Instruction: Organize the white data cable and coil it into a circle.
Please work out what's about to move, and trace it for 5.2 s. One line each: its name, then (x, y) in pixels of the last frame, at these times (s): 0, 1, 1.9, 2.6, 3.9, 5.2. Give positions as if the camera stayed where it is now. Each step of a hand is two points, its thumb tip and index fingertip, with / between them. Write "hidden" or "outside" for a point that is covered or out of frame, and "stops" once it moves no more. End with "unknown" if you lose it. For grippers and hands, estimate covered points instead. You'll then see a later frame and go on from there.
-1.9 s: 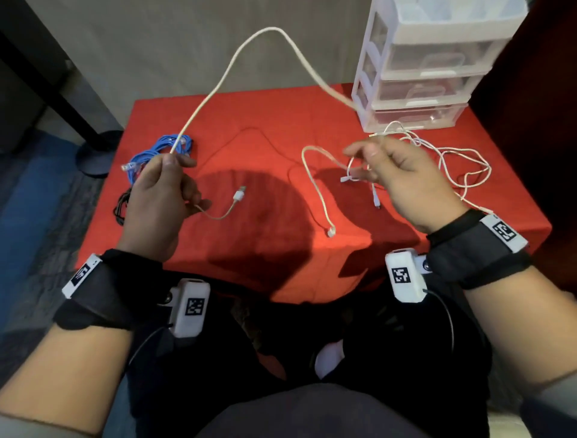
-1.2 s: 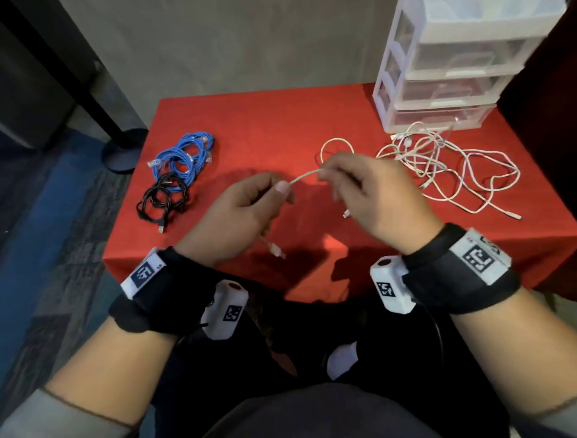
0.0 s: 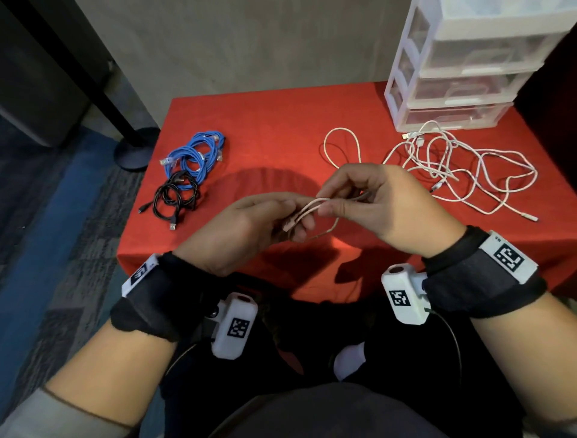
cream-white USB cable: (317, 204) (335, 235) (310, 170) (308, 204) (318, 214) (318, 193)
left hand: (293, 207)/(316, 212) (309, 202)/(306, 216) (277, 172)/(282, 188) (301, 190)/(306, 209) (304, 211)/(311, 236) (288, 187)/(300, 207)
right hand: (318, 209)/(321, 200) (315, 205)/(315, 206) (340, 173)/(339, 183) (309, 203)/(314, 205) (315, 209)/(335, 213) (312, 207)/(303, 200)

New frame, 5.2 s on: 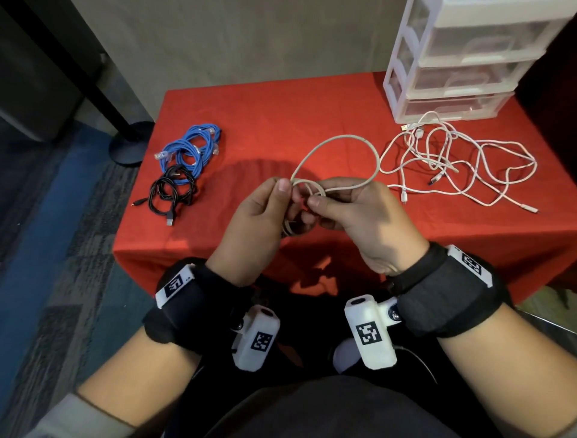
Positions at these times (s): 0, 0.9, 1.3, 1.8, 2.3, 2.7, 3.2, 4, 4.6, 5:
cream-white USB cable: (316, 186) (320, 188) (309, 187) (286, 160) (321, 170) (301, 193) (318, 225) (317, 212) (321, 204) (311, 206)
left hand: (285, 180)/(298, 201) (288, 170)/(294, 191) (275, 172)/(283, 187) (253, 153)/(265, 159) (288, 165)/(306, 171) (273, 174)/(288, 186) (301, 193)/(316, 216) (305, 186)/(309, 213) (311, 180)/(311, 199) (300, 173)/(301, 191)
right hand: (310, 201)/(301, 193) (308, 215)/(309, 213) (328, 230)/(321, 216) (354, 202)/(362, 197) (308, 198)/(308, 184) (325, 192)/(343, 158) (340, 161)/(344, 161) (317, 223)/(308, 177) (319, 221)/(318, 217) (321, 202)/(319, 195)

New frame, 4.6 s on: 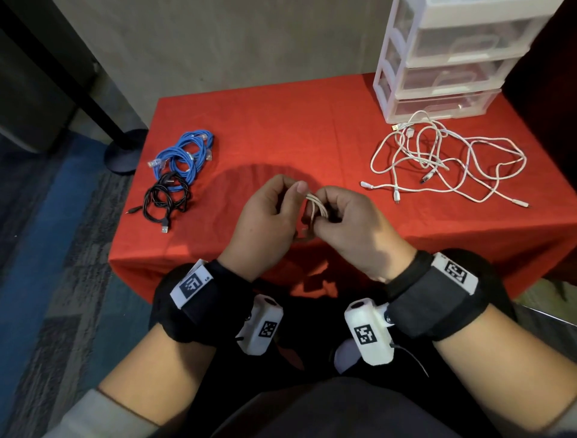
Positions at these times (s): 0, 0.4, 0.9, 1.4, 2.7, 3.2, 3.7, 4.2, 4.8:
cream-white USB cable: (313, 206) (304, 207) (297, 209) (297, 207) (305, 195) (317, 193) (309, 199) (197, 199) (183, 200)
left hand: (302, 183)/(303, 201) (291, 176)/(293, 193) (274, 176)/(282, 193) (268, 177)/(282, 190) (315, 221)/(316, 185) (320, 218)/(318, 190) (290, 195)/(298, 202) (186, 193)/(191, 203) (230, 192)/(233, 188)
right hand: (312, 223)/(310, 219) (312, 204)/(310, 197) (325, 205)/(325, 202) (319, 206)/(313, 199) (325, 206)/(315, 196) (318, 206)/(321, 200) (321, 201)/(311, 198) (334, 208)/(328, 204) (403, 206)/(396, 198)

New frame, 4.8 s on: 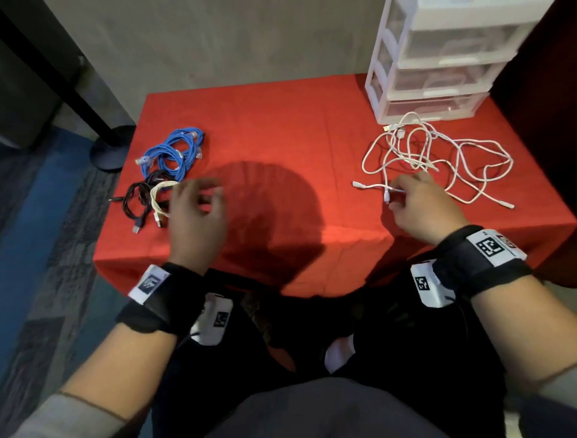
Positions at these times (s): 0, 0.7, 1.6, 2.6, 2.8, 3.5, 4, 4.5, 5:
bright white USB cable: (435, 168) (381, 205) (328, 214) (418, 136) (407, 134) (332, 131) (356, 125) (321, 188) (301, 221)
left hand: (220, 191)/(224, 187) (287, 197)/(291, 213) (313, 203)/(327, 196) (336, 206)/(342, 199) (358, 138)/(352, 87) (93, 95)/(122, 111) (186, 125)/(209, 141) (262, 144)/(272, 158) (280, 162)/(296, 181)
right hand: (394, 207)/(387, 199) (368, 215)/(367, 216) (326, 217)/(323, 218) (430, 84)/(436, 47) (387, 104)/(375, 91) (428, 142)/(441, 157) (401, 42)/(393, 18) (308, 197)/(304, 163) (299, 224)/(296, 227)

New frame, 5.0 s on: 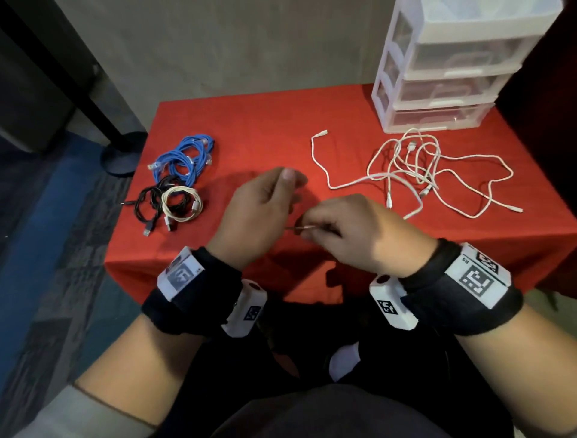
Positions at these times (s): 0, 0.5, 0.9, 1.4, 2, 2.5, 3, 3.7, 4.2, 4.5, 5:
bright white USB cable: (311, 227) (316, 194) (321, 195) (319, 207) (312, 221) (291, 181) (301, 220) (278, 184) (308, 203) (297, 213) (314, 213)
left hand: (289, 169)/(305, 188) (293, 187)/(314, 199) (308, 204)/(302, 199) (308, 185)/(298, 205) (302, 196)/(313, 216) (270, 172)/(275, 182) (281, 175)/(292, 193) (251, 156)/(265, 168) (297, 193)/(308, 218) (291, 192)/(315, 220) (287, 191)/(297, 184)
right hand: (308, 230)/(304, 233) (313, 185)/(322, 183) (317, 181)/(329, 182) (316, 177)/(324, 184) (306, 195)/(310, 199) (330, 184)/(327, 196) (303, 227)/(311, 234) (306, 217)/(306, 227) (303, 202)/(320, 193) (315, 191)/(314, 197) (318, 183)/(318, 186)

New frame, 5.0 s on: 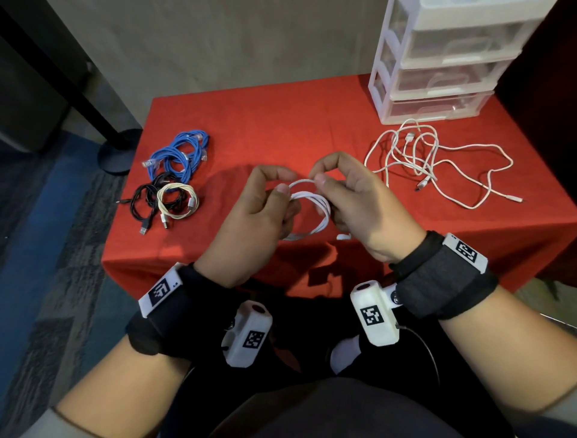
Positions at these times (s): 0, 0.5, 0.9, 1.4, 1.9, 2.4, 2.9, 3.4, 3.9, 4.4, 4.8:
bright white USB cable: (309, 208) (307, 193) (309, 212) (325, 211) (296, 189) (296, 187) (309, 191) (305, 191) (294, 190) (304, 191) (304, 202)
left hand: (282, 185)/(291, 178) (296, 187)/(294, 196) (300, 186)/(300, 208) (313, 201)/(305, 209) (281, 184)/(278, 198) (275, 175)/(285, 189) (288, 174)/(294, 183) (283, 170)/(288, 181) (269, 169)/(277, 179) (280, 169)/(288, 179) (289, 174)/(296, 183)
right hand: (313, 177)/(313, 180) (311, 190)/(311, 192) (312, 214)/(299, 174) (325, 195)/(314, 194) (323, 189)/(321, 200) (297, 205)/(297, 190) (322, 205)/(306, 190) (315, 205)/(311, 193) (317, 187)/(313, 197) (312, 200)/(305, 202) (310, 224)/(310, 228)

